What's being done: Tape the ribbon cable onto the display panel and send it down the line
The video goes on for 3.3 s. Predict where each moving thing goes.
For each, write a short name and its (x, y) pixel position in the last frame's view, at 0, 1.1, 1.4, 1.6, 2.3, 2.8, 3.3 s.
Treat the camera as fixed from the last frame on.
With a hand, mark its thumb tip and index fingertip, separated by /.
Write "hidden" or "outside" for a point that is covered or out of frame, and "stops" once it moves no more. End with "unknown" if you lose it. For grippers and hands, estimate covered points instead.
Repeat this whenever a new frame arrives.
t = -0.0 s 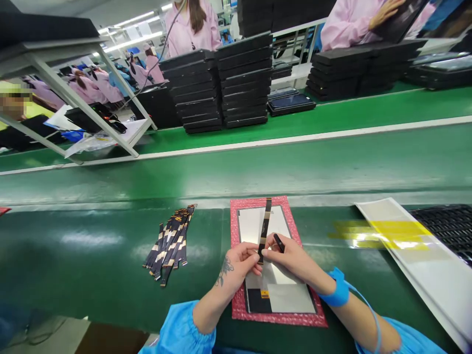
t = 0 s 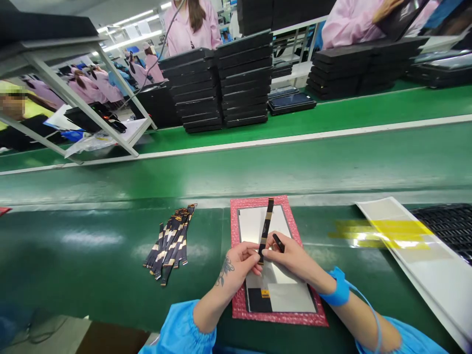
black ribbon cable: (266, 229) (263, 258) stops
black tweezers: (280, 243) (273, 276) stops
left hand: (263, 255)/(261, 249) (257, 304)/(266, 299) stops
right hand: (262, 249)/(268, 250) (268, 278)/(270, 284) stops

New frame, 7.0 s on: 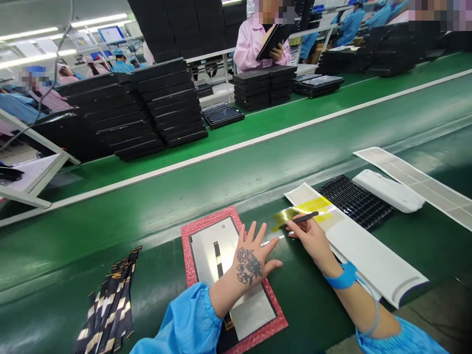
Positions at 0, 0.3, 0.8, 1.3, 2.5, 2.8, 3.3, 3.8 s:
black tweezers: (302, 218) (302, 217) (306, 233) (266, 309) (258, 310) stops
small piece of yellow tape: (281, 227) (277, 228) (274, 243) (234, 326) (227, 323) stops
left hand: (284, 264)/(278, 238) (284, 264)/(279, 238) (281, 267)/(276, 240) (218, 344)/(219, 309) (218, 348)/(220, 317) (218, 351)/(227, 325) (218, 350)/(228, 327) (224, 353)/(223, 319)
right hand: (287, 220)/(292, 219) (285, 220)/(292, 219) (292, 232)/(297, 228) (250, 315)/(263, 301) (240, 314)/(254, 306) (242, 314)/(254, 306) stops

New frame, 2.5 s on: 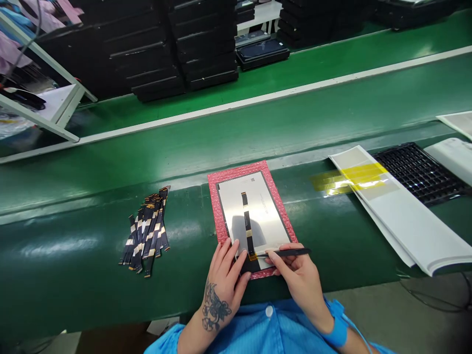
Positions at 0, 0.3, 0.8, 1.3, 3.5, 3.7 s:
black tweezers: (287, 253) (287, 253) (287, 254) (285, 254) (302, 253) (311, 239)
left hand: (243, 271)/(246, 251) (243, 273)/(252, 258) (243, 272)/(253, 259) (247, 275)/(249, 253) (216, 276)/(225, 262) (208, 264)/(213, 242)
right hand: (270, 252)/(279, 249) (271, 253)/(279, 249) (270, 254)/(278, 250) (270, 254)/(275, 250) (286, 253)/(291, 244) (299, 240)/(303, 236)

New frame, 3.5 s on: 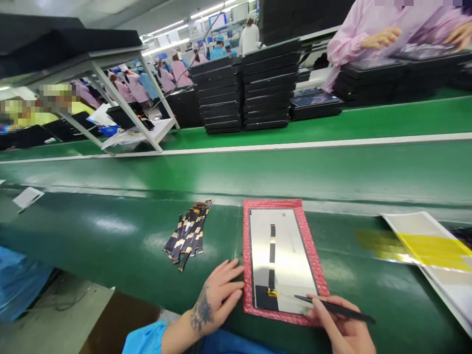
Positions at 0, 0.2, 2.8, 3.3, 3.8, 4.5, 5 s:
display panel on pink bubble wrap: (281, 258) (283, 259) (221, 163) stops
black ribbon cable: (272, 257) (271, 257) (232, 162) stops
black tweezers: (338, 309) (351, 296) (275, 204) (277, 204) (279, 205) (294, 189) (291, 187)
left hand: (239, 292)/(250, 283) (237, 275)/(242, 258) (283, 203)/(293, 203) unknown
right hand: (317, 299)/(325, 295) (335, 290)/(341, 290) (279, 207)/(273, 198) unknown

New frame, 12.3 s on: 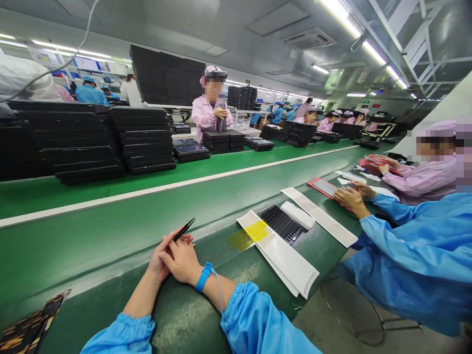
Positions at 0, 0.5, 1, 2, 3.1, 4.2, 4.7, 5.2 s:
black tweezers: (184, 230) (184, 230) (183, 229) (183, 231) (193, 230) (181, 233) (194, 229) (188, 236)
right hand: (158, 256)/(162, 237) (158, 256)/(163, 237) (158, 256)/(162, 238) (158, 256)/(162, 239) (163, 252)/(174, 231) (182, 223)/(183, 218) (177, 233)/(184, 235) (183, 240)/(180, 230)

